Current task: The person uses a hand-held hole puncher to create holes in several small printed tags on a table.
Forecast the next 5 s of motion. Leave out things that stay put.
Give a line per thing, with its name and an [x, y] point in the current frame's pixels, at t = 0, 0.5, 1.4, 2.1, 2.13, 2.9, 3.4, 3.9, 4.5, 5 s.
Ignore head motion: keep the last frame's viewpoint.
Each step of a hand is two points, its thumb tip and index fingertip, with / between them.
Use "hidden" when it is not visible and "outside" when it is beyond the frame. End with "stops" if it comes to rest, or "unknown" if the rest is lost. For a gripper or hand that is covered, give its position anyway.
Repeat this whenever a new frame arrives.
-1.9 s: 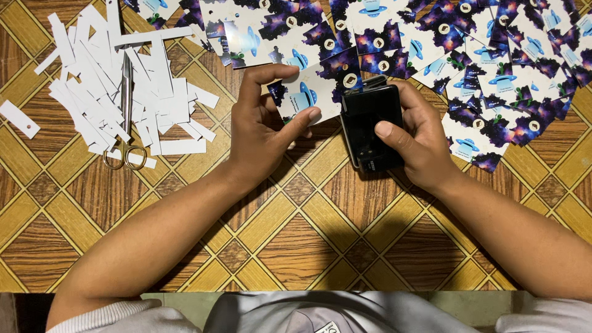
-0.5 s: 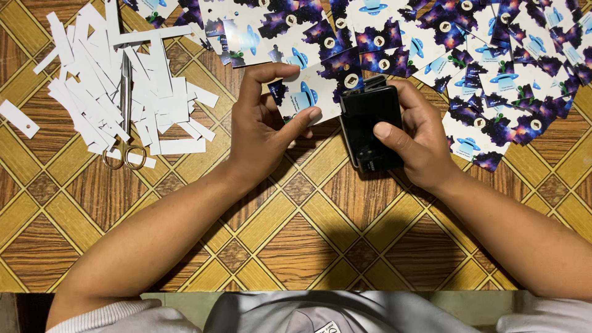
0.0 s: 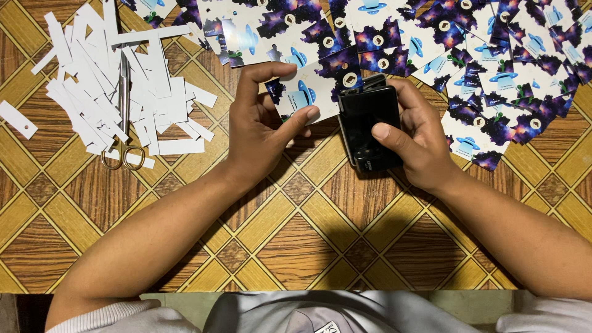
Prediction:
black hole puncher: [370, 125] [368, 125] [393, 107] [370, 126] [370, 126] [366, 130] stops
galaxy UFO printed tag: [314, 87] [312, 85] [304, 75] [292, 75] [292, 75] [261, 49] [232, 40] stops
galaxy UFO printed tag: [374, 20] [374, 20] [374, 20] [374, 20] [374, 20] [374, 20] [374, 20] [374, 20] [363, 31] [368, 26]
left hand: [312, 108]/[289, 73] [311, 107]/[287, 73] [303, 98]/[272, 65] [294, 91]/[255, 90] [294, 91]/[255, 90] [301, 95]/[291, 41] [315, 111]/[287, 52] [317, 124]/[310, 77] [318, 135]/[325, 101] [321, 133]/[326, 102]
right hand: [377, 126]/[369, 91] [376, 126]/[372, 93] [400, 114]/[407, 78] [376, 119]/[378, 77] [375, 123]/[376, 77] [390, 85]/[393, 31] [388, 77]/[417, 67] [374, 44]/[397, 0] [366, 69]/outside [354, 39]/[386, 4]

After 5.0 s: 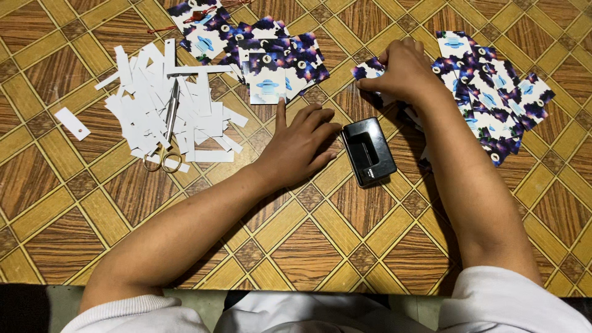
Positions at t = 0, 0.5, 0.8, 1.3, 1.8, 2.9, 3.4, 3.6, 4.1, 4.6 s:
galaxy UFO printed tag: [372, 76] [369, 87] [367, 86] [350, 95] [350, 95] [350, 95] [350, 95] [347, 94] [347, 88] [392, 68]
left hand: [334, 151]/[339, 128] [336, 150]/[339, 130] [336, 151]/[340, 129] [338, 147]/[341, 129] [335, 142]/[338, 116] [326, 129]/[331, 117] [279, 86]/[280, 87] [224, 67]/[209, 48] [292, 109]/[298, 86] [349, 132]/[333, 93]
right hand: [359, 86]/[382, 64] [358, 89]/[369, 64] [354, 91]/[373, 65] [380, 116]/[379, 75] [423, 68]/[432, 34] [383, 94]/[385, 91] [325, 97]/[320, 80] [348, 109]/[347, 73] [338, 107]/[355, 77] [402, 73]/[411, 57]

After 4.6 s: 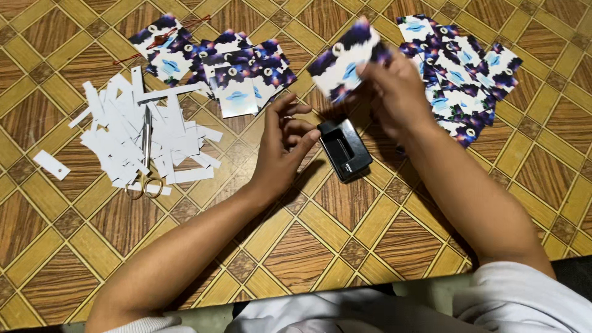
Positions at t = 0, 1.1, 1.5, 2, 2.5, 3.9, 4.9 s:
black hole puncher: [345, 149] [365, 91] [358, 100] [351, 107] [351, 107] [342, 106] [339, 108]
galaxy UFO printed tag: [350, 61] [297, 132] [314, 150] [315, 153] [314, 152] [303, 130] [305, 131]
left hand: [315, 131]/[295, 95] [288, 125]/[283, 127] [310, 135]/[301, 139] [311, 130]/[307, 148] [306, 129]/[307, 146] [307, 132]/[296, 131] [311, 134]/[298, 130]
right hand: [357, 65]/[366, 48] [378, 72]/[359, 81] [379, 78]/[353, 86] [370, 88]/[347, 95] [354, 96]/[349, 94] [346, 96]/[342, 97] [342, 94]/[338, 98]

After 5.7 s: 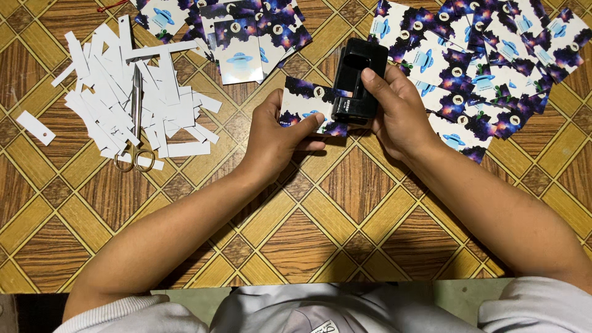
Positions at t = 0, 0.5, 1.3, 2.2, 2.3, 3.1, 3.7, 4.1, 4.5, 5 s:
black hole puncher: [359, 82] [359, 82] [357, 84] [385, 71] [384, 71] [375, 75] [367, 75] stops
galaxy UFO printed tag: [315, 106] [316, 107] [317, 108] [290, 82] [296, 81] [305, 97] [317, 104] stops
left hand: [321, 114]/[307, 105] [323, 114]/[308, 106] [322, 115]/[307, 108] [298, 98]/[276, 96] [305, 100]/[287, 98] [319, 114]/[307, 109] [333, 122]/[322, 112] stops
right hand: [367, 68]/[362, 70] [366, 68]/[361, 68] [366, 73]/[366, 70] [394, 63]/[386, 61] [392, 64]/[384, 59] [382, 66]/[375, 59] [374, 67]/[368, 58] [373, 66]/[368, 60] stops

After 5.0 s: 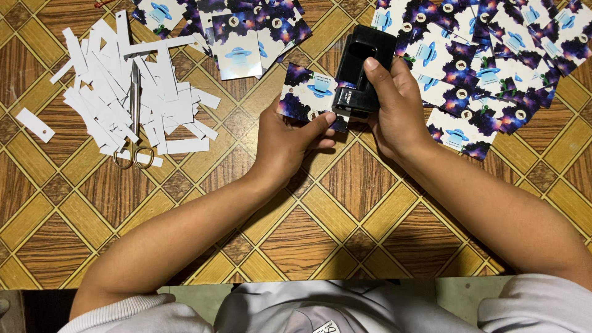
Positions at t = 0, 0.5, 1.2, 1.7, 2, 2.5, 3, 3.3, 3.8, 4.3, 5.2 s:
black hole puncher: [364, 70] [363, 71] [385, 64] [378, 90] [378, 94] [375, 110] stops
galaxy UFO printed tag: [314, 98] [314, 98] [309, 92] [331, 92] [325, 96] [295, 100] [294, 102] [295, 108] [294, 103] [281, 69] [281, 66]
galaxy UFO printed tag: [439, 59] [439, 59] [439, 59] [439, 59] [439, 59] [439, 59] [425, 61] [424, 62] [425, 67] [431, 42] [316, 97]
left hand: [331, 116]/[319, 104] [330, 117]/[319, 107] [322, 111]/[310, 116] [307, 102]/[312, 111] [297, 92]/[301, 108] [285, 69]/[268, 29] [294, 132]/[299, 56] [294, 131]/[302, 58] [290, 123]/[303, 64] [280, 86]/[278, 58] [316, 105]/[294, 102]
right hand: [371, 61]/[368, 57] [371, 62]/[368, 57] [391, 56]/[383, 53] [371, 78]/[379, 71] [373, 82]/[388, 74] [373, 90]/[390, 83] [408, 87]/[427, 21] [412, 104]/[424, 24] [420, 94]/[424, 33] [422, 69]/[439, 3] [365, 102]/[378, 87]

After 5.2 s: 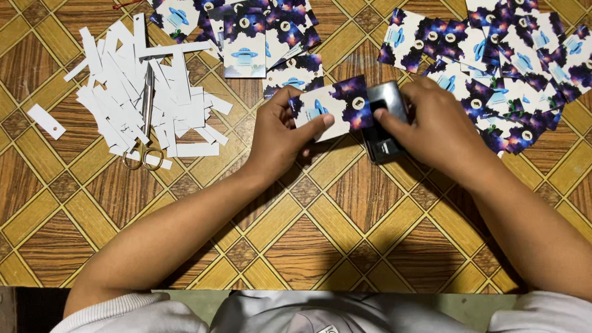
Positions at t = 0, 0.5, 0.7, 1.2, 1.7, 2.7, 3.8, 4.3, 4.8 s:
black hole puncher: [386, 122] [404, 89] [400, 92] [399, 87] [389, 89] [408, 98] stops
galaxy UFO printed tag: [331, 109] [335, 120] [336, 120] [341, 133] [343, 133] [346, 139] [343, 134] stops
left hand: [331, 117]/[308, 112] [332, 115]/[323, 110] [332, 113]/[320, 113] [341, 125]/[336, 118] [342, 126]/[332, 121] [343, 133]/[329, 132] stops
right hand: [378, 116]/[390, 101] [417, 65]/[408, 74] [414, 70]/[403, 59] [413, 67]/[405, 60] [402, 69]/[391, 65] [416, 101]/[429, 72] [412, 102]/[427, 74] [412, 97]/[428, 73] [413, 95]/[428, 71]

